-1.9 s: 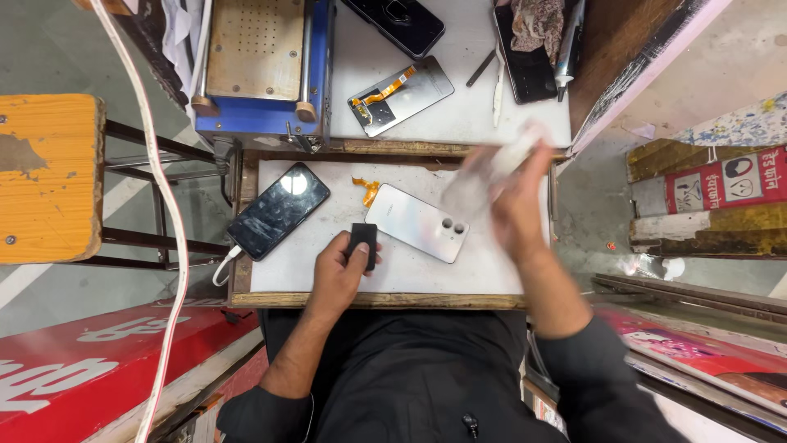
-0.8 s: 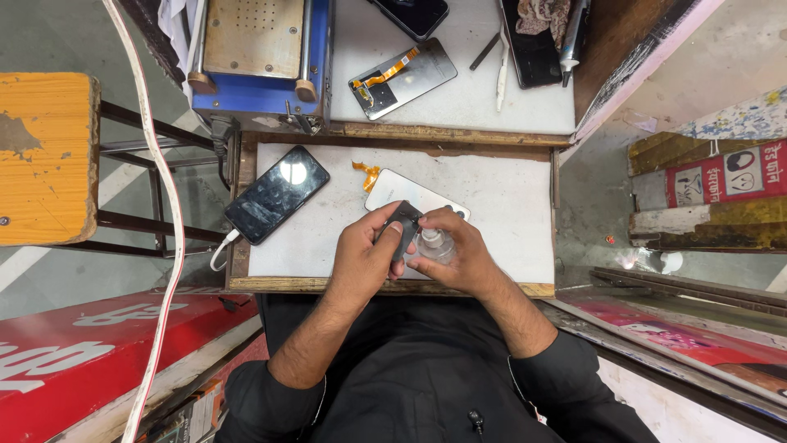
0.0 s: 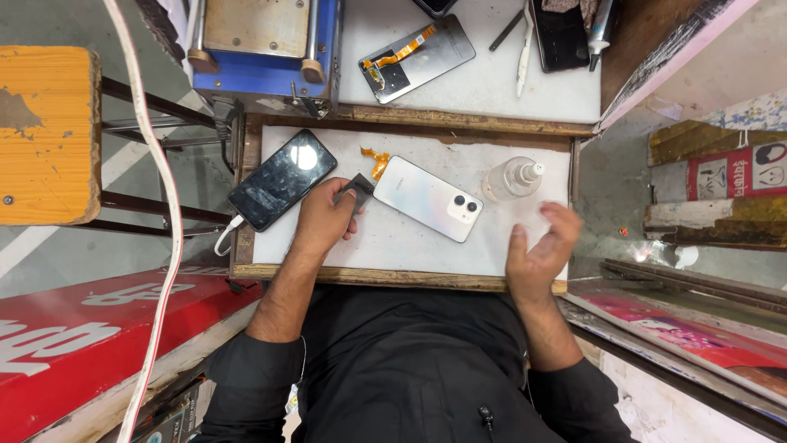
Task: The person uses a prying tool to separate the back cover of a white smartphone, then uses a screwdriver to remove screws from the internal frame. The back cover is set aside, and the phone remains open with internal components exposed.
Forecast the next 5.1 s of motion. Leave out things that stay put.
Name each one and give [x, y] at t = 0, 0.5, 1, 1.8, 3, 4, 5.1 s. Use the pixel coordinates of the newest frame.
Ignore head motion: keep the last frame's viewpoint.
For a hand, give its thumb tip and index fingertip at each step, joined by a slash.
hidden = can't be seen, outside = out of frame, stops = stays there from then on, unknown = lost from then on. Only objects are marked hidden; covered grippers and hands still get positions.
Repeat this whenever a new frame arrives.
thin black prying card: [355, 192] [357, 189] [355, 189] [356, 202] [354, 202] [360, 199] [367, 206]
left hand: [353, 193]/[362, 194] [355, 192]/[359, 185] [353, 192]/[357, 187] [356, 198]/[359, 210] [351, 200]/[355, 212] [360, 197]/[365, 214] [366, 203]/[364, 221]
right hand: [515, 225]/[546, 208] [450, 246]/[460, 209] [450, 247]/[461, 214] [447, 245]/[461, 227] [445, 246]/[459, 232] stops

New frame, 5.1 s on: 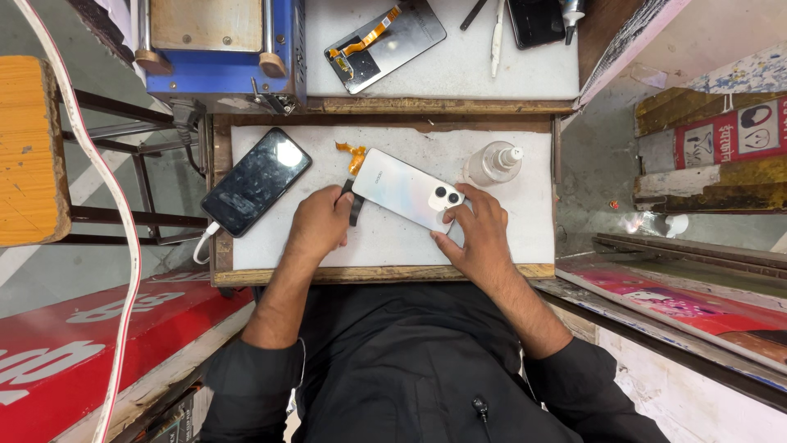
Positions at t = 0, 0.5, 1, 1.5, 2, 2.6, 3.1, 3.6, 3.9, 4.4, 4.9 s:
white smartphone with orange flex cable: [408, 191] [408, 189] [408, 189] [408, 190] [406, 190] [406, 191] [405, 191] [406, 190] [405, 191] [405, 193] [389, 192]
thin black prying card: [353, 201] [365, 209] [369, 216] [375, 219] [379, 221] [382, 223] [388, 230] [396, 232] [397, 232] [394, 236] [358, 202]
left hand: [351, 197]/[350, 216] [360, 198]/[357, 215] [367, 205]/[361, 221] [371, 206]/[367, 223] [375, 208]/[370, 228] [377, 209]/[373, 228] [387, 220]/[384, 238] [394, 219]/[391, 240] [394, 220]/[393, 240] [393, 223]/[390, 237] [366, 202]/[358, 208]
right hand: [436, 236]/[448, 222] [436, 235]/[449, 221] [435, 236]/[448, 222] [435, 238]/[447, 224] [435, 237]/[447, 223] [434, 238]/[446, 224] [434, 237]/[447, 224] [435, 238]/[448, 226] [436, 239]/[449, 226] [432, 241]/[448, 212] [409, 258]/[415, 217]

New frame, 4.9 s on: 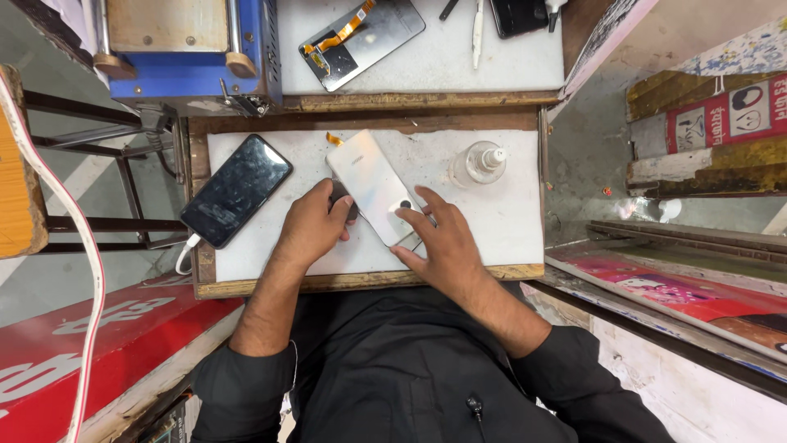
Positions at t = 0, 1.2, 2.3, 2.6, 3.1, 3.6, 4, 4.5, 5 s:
white smartphone with orange flex cable: [374, 188] [376, 205] [358, 195] stops
thin black prying card: [343, 199] [371, 243] [353, 238] [355, 239] [357, 237] [358, 240] [360, 238] [360, 242] [352, 246]
left hand: [351, 200]/[344, 206] [371, 243]/[376, 250] [350, 236]/[355, 254] [352, 237]/[358, 251] [351, 234]/[356, 254] [355, 239]/[357, 258] [356, 234]/[358, 255] [359, 241]/[357, 262] [350, 246]/[350, 266]
right hand: [396, 255]/[401, 213] [412, 259]/[399, 216] [400, 241]/[413, 208] stops

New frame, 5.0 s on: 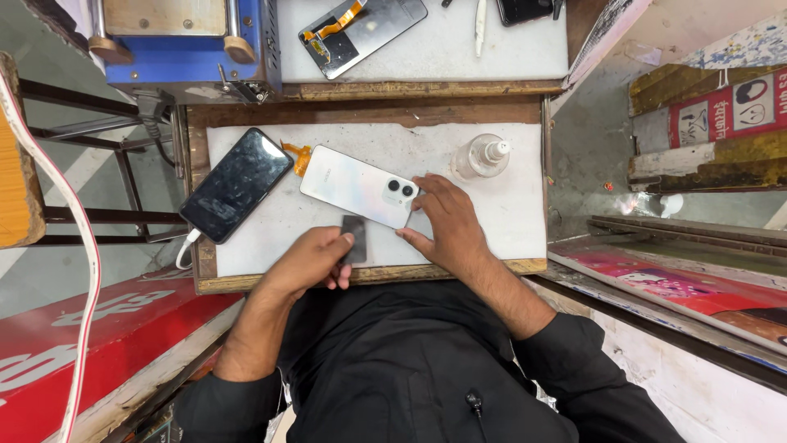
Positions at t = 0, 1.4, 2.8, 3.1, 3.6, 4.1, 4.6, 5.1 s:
thin black prying card: [354, 237] [354, 228] [371, 234] stops
left hand: [351, 238]/[352, 258] [348, 226]/[349, 236] [368, 226]/[367, 243] [367, 230]/[367, 246] [368, 230]/[366, 246] [366, 228]/[364, 243] [369, 230]/[371, 245] [373, 231]/[373, 248]
right hand: [401, 234]/[417, 207] [334, 205]/[310, 163] [337, 171]/[324, 142] [361, 147]/[346, 120] [410, 148]/[389, 128] [396, 238]/[383, 190] [395, 240]/[398, 194] [396, 240]/[403, 200]

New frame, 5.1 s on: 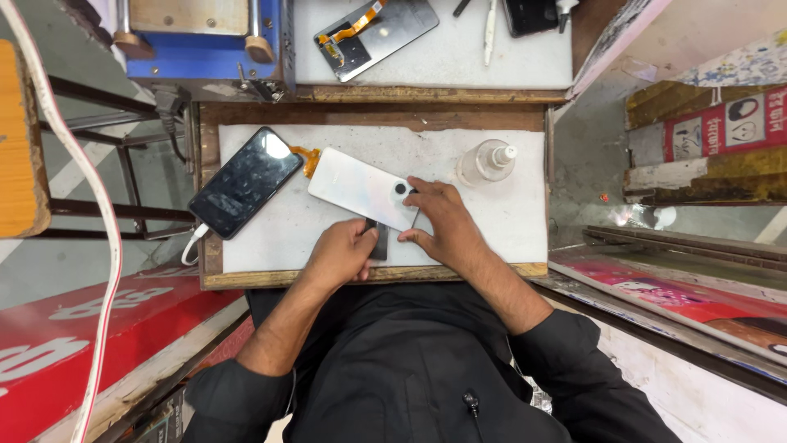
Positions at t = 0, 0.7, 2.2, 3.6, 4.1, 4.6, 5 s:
thin black prying card: [378, 240] [380, 244] [301, 209] [385, 244] stops
left hand: [378, 232]/[377, 249] [382, 235]/[383, 247] [304, 213]/[308, 218] [384, 233]/[384, 248] stops

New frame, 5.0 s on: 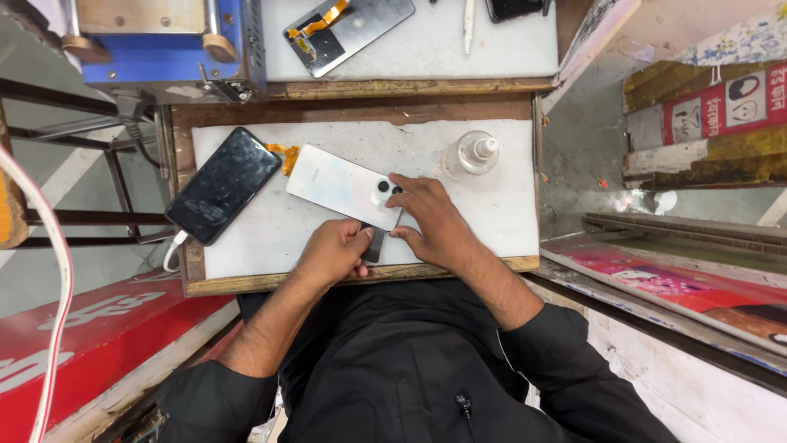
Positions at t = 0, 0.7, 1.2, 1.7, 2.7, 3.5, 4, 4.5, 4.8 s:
white smartphone with orange flex cable: [346, 187] [345, 190] [344, 188] [358, 178] stops
thin black prying card: [373, 244] [377, 246] [367, 245] [319, 207] [323, 223] [332, 229] [346, 250] [357, 248] [360, 248]
left hand: [371, 233]/[372, 249] [376, 234]/[376, 251] [360, 232]/[359, 240] [332, 202]/[330, 199] [317, 219]/[317, 232] [327, 220]/[324, 232] [339, 236]/[334, 246] [347, 235]/[344, 245] [350, 234]/[345, 246]
right hand: [393, 237]/[390, 206] [392, 237]/[390, 203] [390, 240]/[383, 203] [378, 282]/[357, 254] [390, 236]/[330, 193] stops

